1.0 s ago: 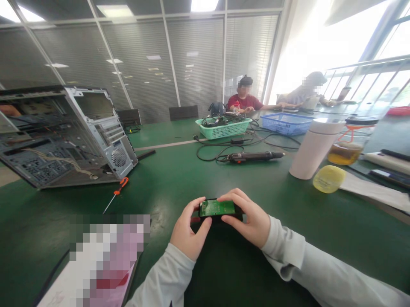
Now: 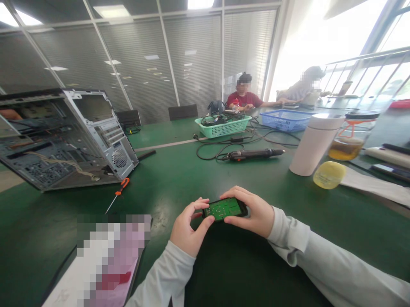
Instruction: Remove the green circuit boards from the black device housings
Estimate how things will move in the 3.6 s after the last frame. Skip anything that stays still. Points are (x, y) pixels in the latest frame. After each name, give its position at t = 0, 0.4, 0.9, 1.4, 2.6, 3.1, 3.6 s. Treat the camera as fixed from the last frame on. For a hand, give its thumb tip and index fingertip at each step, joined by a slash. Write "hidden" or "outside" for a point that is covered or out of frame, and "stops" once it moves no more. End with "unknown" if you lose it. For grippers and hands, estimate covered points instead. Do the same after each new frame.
green circuit board with display: (224, 209) (221, 212) (217, 221) (194, 205) (185, 202) (188, 203) (211, 204)
black device housing: (226, 211) (229, 217) (229, 223) (232, 232) (301, 206) (395, 226) hidden
left hand: (210, 215)/(209, 209) (209, 213)/(209, 211) (216, 222)/(216, 226) (188, 203)/(201, 208) (181, 204)/(196, 203) (183, 204)/(198, 203) (203, 208)/(204, 197)
right hand: (225, 219)/(221, 200) (224, 216)/(222, 209) (225, 224)/(216, 206) (230, 235)/(217, 205) (299, 214)/(302, 198) unknown

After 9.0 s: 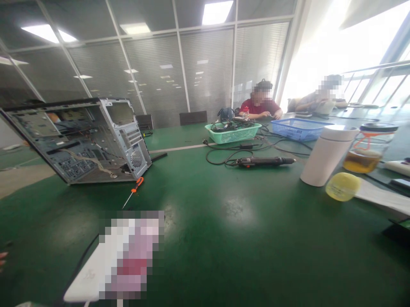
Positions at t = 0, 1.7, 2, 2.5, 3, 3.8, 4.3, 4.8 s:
green circuit board with display: (404, 228) (404, 228) (404, 228) (404, 228) (325, 212) hidden hidden (220, 217)
black device housing: (400, 235) (400, 235) (400, 235) (400, 235) (327, 217) (219, 226) (216, 231) (226, 218)

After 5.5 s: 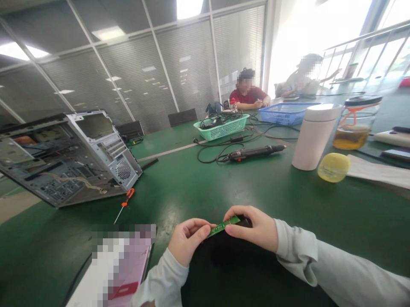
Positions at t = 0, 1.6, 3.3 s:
green circuit board with display: (224, 226) hidden (193, 204)
black device housing: (229, 232) (234, 204) (394, 212)
right hand: (223, 228)/(225, 226) (241, 199)/(224, 211) (279, 214)/(274, 191)

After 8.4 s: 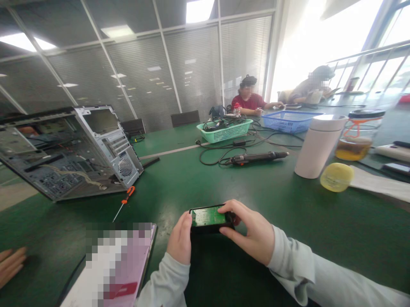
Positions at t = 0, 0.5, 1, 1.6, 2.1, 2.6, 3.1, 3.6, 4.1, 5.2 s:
green circuit board with display: (208, 216) hidden hidden (220, 215) (224, 224) (220, 220) (221, 230) (198, 215) (195, 211) (193, 210)
black device housing: (211, 220) (217, 225) (216, 225) (223, 217) (226, 225) (230, 226) (231, 234) (229, 236) (235, 205) hidden
left hand: (189, 214)/(193, 212) (195, 216)/(203, 228) (189, 214)/(201, 240) (211, 229)/(206, 214) (211, 228)/(210, 221) (206, 220)/(207, 220) (220, 238)/(220, 234) (189, 208)/(198, 221) (187, 209)/(195, 216) (184, 209)/(193, 216)
right hand: (224, 226)/(221, 215) (227, 208)/(227, 230) (228, 210)/(225, 232) (225, 227)/(223, 204) (226, 241)/(224, 216) (222, 227)/(226, 216) (222, 230)/(230, 227) (224, 228)/(222, 209) (238, 194)/(229, 212) unknown

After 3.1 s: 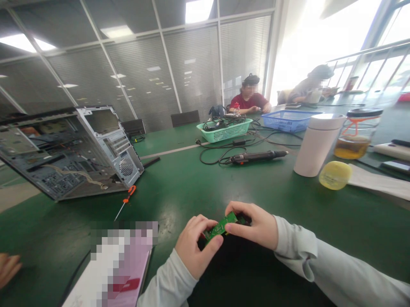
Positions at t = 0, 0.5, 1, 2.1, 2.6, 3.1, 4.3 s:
green circuit board with display: (221, 227) (199, 212) (195, 209) (194, 208) (195, 211) (195, 207) (226, 221)
black device housing: (231, 230) (229, 233) (235, 202) hidden outside stops
left hand: (221, 235)/(220, 231) (189, 206)/(199, 219) (188, 207)/(196, 214) (185, 207)/(194, 214) (184, 204)/(194, 212) (184, 204)/(200, 212) (221, 242)/(206, 207)
right hand: (222, 226)/(230, 224) (225, 225)/(222, 207) (237, 192)/(229, 209) unknown

